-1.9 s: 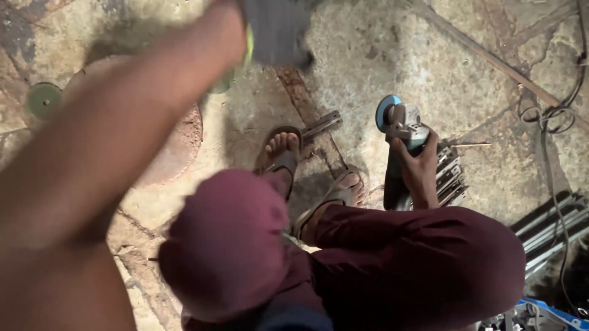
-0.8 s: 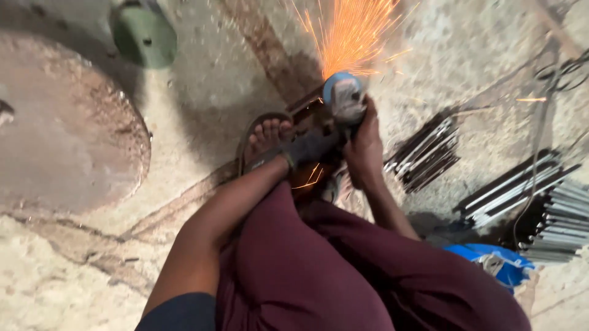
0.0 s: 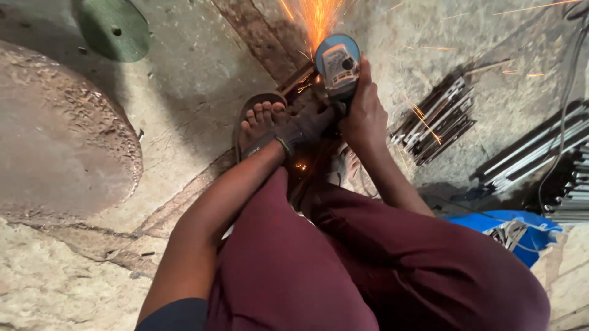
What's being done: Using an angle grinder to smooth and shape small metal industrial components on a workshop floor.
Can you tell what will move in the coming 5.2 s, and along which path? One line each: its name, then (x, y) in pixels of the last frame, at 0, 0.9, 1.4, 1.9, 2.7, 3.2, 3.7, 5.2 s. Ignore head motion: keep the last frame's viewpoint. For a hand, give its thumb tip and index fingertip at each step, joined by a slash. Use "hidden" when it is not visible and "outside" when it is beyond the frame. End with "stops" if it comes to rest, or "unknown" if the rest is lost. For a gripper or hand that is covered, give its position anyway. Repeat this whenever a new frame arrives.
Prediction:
right hand: (340, 108)/(368, 58) (330, 106)/(364, 56) (330, 103)/(365, 54) (331, 104)/(365, 54) (341, 107)/(377, 55) (346, 105)/(380, 53) (337, 106)/(381, 58) (337, 101)/(381, 51)

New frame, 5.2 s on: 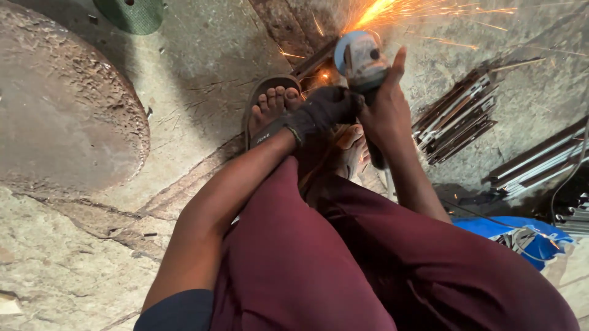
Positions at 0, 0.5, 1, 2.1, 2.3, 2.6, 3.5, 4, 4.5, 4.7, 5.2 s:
left hand: (360, 100)/(356, 110) (360, 112)/(359, 114) (358, 105)/(354, 114) (356, 104)/(358, 110) (355, 105)/(357, 111) (355, 104)/(359, 105) (353, 103)/(354, 102) (353, 102)/(355, 104) (355, 99)/(359, 105) (354, 102)/(360, 106) (349, 106)/(354, 105)
right hand: (354, 98)/(409, 50) (356, 102)/(413, 57) (351, 103)/(408, 57) (350, 105)/(400, 53) (355, 106)/(397, 53) (353, 102)/(396, 52) stops

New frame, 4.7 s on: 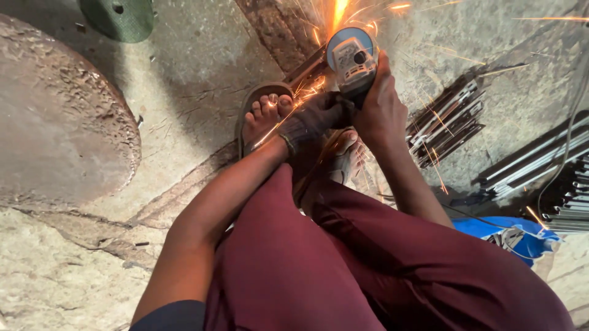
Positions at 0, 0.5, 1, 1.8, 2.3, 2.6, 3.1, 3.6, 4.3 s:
right hand: (345, 103)/(387, 50) (341, 102)/(384, 50) (350, 101)/(396, 55) (344, 96)/(391, 48) (347, 98)/(393, 47) (351, 102)/(390, 45) (347, 96)/(390, 42) (343, 95)/(389, 42) (338, 94)/(379, 40)

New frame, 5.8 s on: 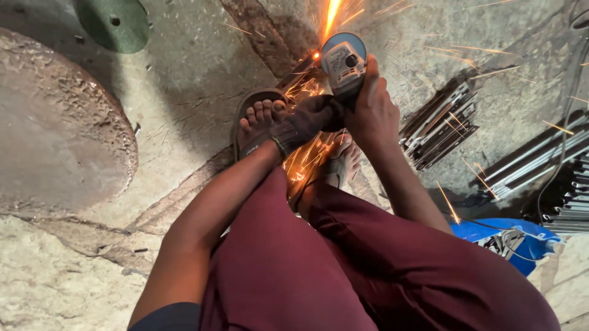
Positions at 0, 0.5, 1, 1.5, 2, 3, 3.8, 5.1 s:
angle grinder with blue disc: (347, 78) (354, 82) (357, 87) (352, 86) (352, 88) (342, 87) (345, 91) (341, 70)
left hand: (334, 109)/(340, 113) (340, 117)/(342, 114) (341, 128)/(341, 116) (338, 124)/(338, 111) (331, 121)/(337, 115) (336, 107)/(340, 115) (337, 121)/(338, 124) (332, 105)/(341, 107)
right hand: (335, 108)/(373, 56) (342, 106)/(381, 58) (340, 105)/(389, 61) (338, 103)/(380, 58) (339, 107)/(378, 61) (339, 116)/(370, 63) (335, 117)/(381, 65) (331, 100)/(364, 43)

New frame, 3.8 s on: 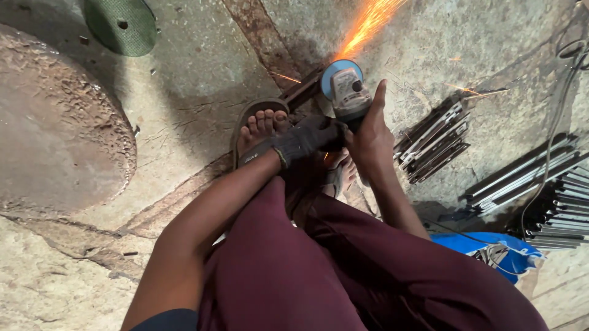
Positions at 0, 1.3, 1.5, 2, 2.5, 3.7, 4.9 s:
angle grinder with blue disc: (352, 103) (349, 83) (347, 85) (351, 97) (365, 106) (369, 129) (375, 148)
small brown metal bracket: (302, 91) (302, 91) (302, 91) (302, 91) (302, 91) (302, 91) (294, 56)
left hand: (341, 132)/(342, 134) (338, 116)/(346, 118) (337, 115)/(344, 118) (341, 133)/(344, 136) (338, 147)/(343, 139) (315, 161)/(328, 153) (298, 80)/(291, 65)
right hand: (341, 128)/(390, 82) (338, 111)/(376, 60) (338, 111)/(373, 60) (342, 121)/(381, 75) (345, 120)/(395, 85) (351, 141)/(393, 111) (364, 161)/(394, 130)

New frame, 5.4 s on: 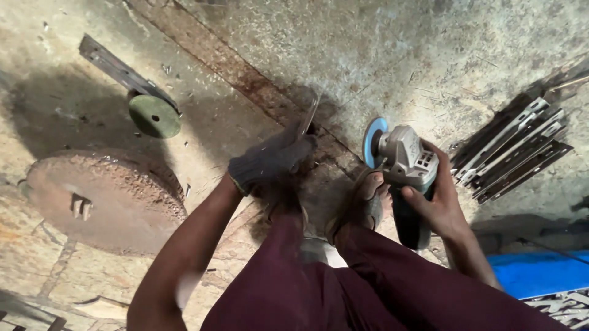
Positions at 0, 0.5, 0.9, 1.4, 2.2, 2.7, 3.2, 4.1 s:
angle grinder with blue disc: (410, 170) (383, 167) (400, 160) (363, 168) (350, 164) (363, 167) (377, 167) (383, 140)
small brown metal bracket: (306, 124) (310, 144) (307, 149) (301, 163) (293, 163) (298, 158) (303, 163) (312, 128)
left hand: (312, 143)/(314, 126) (311, 163)/(298, 166) (304, 170)/(307, 169) (305, 181)/(301, 180) (301, 179)/(292, 182) (299, 179)/(291, 179) (298, 185)/(294, 185) (312, 151)/(302, 141)
right hand: (403, 191)/(425, 144) (373, 187)/(394, 142) (387, 179)/(412, 139) (357, 196)/(381, 140) (347, 194)/(368, 138) (354, 197)/(379, 142) (368, 193)/(389, 143) (365, 165)/(406, 114)

